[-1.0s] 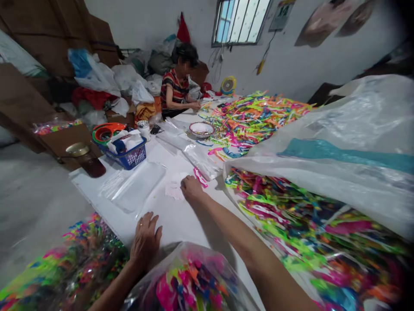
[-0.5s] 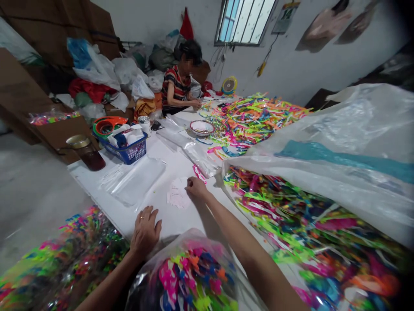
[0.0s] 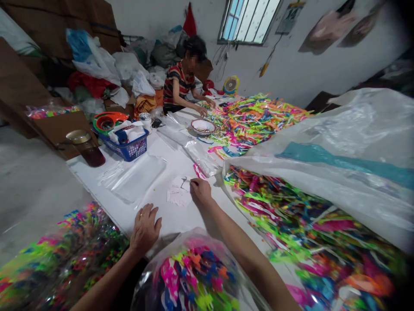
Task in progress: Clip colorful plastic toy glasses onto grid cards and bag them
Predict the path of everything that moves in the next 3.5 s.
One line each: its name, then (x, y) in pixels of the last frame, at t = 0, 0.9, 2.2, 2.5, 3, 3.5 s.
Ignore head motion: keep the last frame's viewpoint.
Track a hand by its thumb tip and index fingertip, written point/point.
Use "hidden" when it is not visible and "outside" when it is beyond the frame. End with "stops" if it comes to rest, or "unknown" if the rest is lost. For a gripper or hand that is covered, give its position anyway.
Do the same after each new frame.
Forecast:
clear bag of colorful toy glasses: (194, 275) (194, 275) (201, 271) (204, 282) (194, 299) outside
small white paper label: (186, 183) (299, 196) hidden hidden hidden hidden
left hand: (159, 218)/(158, 209) (156, 202)/(162, 196) (230, 212)/(231, 201) (248, 242)/(252, 213) (155, 295)/(156, 284) outside
right hand: (194, 183)/(191, 181) (309, 213)/(302, 201) (242, 242)/(218, 235) (239, 283)/(223, 266) unknown

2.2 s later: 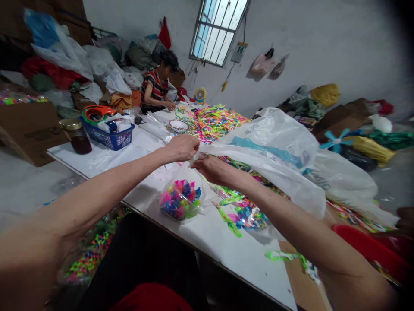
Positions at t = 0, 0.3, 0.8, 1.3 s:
clear bag of colorful toy glasses: (182, 195) (184, 195) (179, 200) (53, 283)
left hand: (194, 152)/(195, 152) (200, 155)/(203, 150) (164, 182)/(162, 184) outside
right hand: (200, 168)/(190, 169) (198, 177)/(192, 177) unknown

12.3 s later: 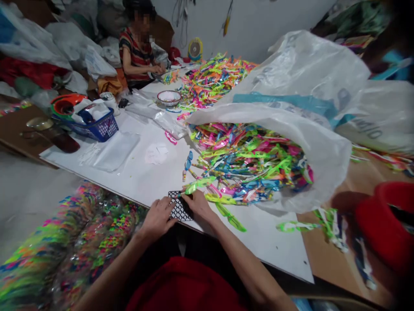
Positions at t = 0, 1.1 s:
green toy glasses: (199, 184) (162, 183)
right hand: (184, 191)/(183, 189) (180, 185)/(179, 179)

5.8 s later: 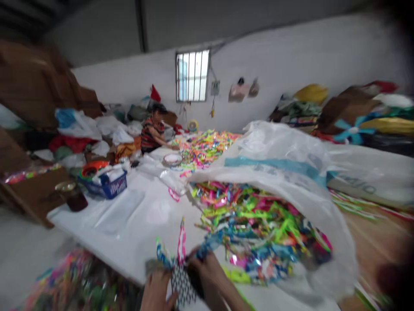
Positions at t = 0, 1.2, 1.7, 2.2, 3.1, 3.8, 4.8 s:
black grid card: hidden (188, 268) (178, 273) (176, 255) (178, 257) (174, 274) (179, 259)
green toy glasses: hidden (155, 245) (147, 244) (154, 233) (152, 233) (141, 242) (148, 232)
blue toy glasses: hidden (162, 259) (153, 258) (160, 246) (156, 244) (144, 252) (152, 241)
pink toy glasses: (182, 242) (180, 238) (173, 237) (170, 243) (164, 257) (152, 267) (160, 250)
right hand: (193, 255)/(190, 256) (178, 272)/(176, 271) (189, 223)/(187, 222) unknown

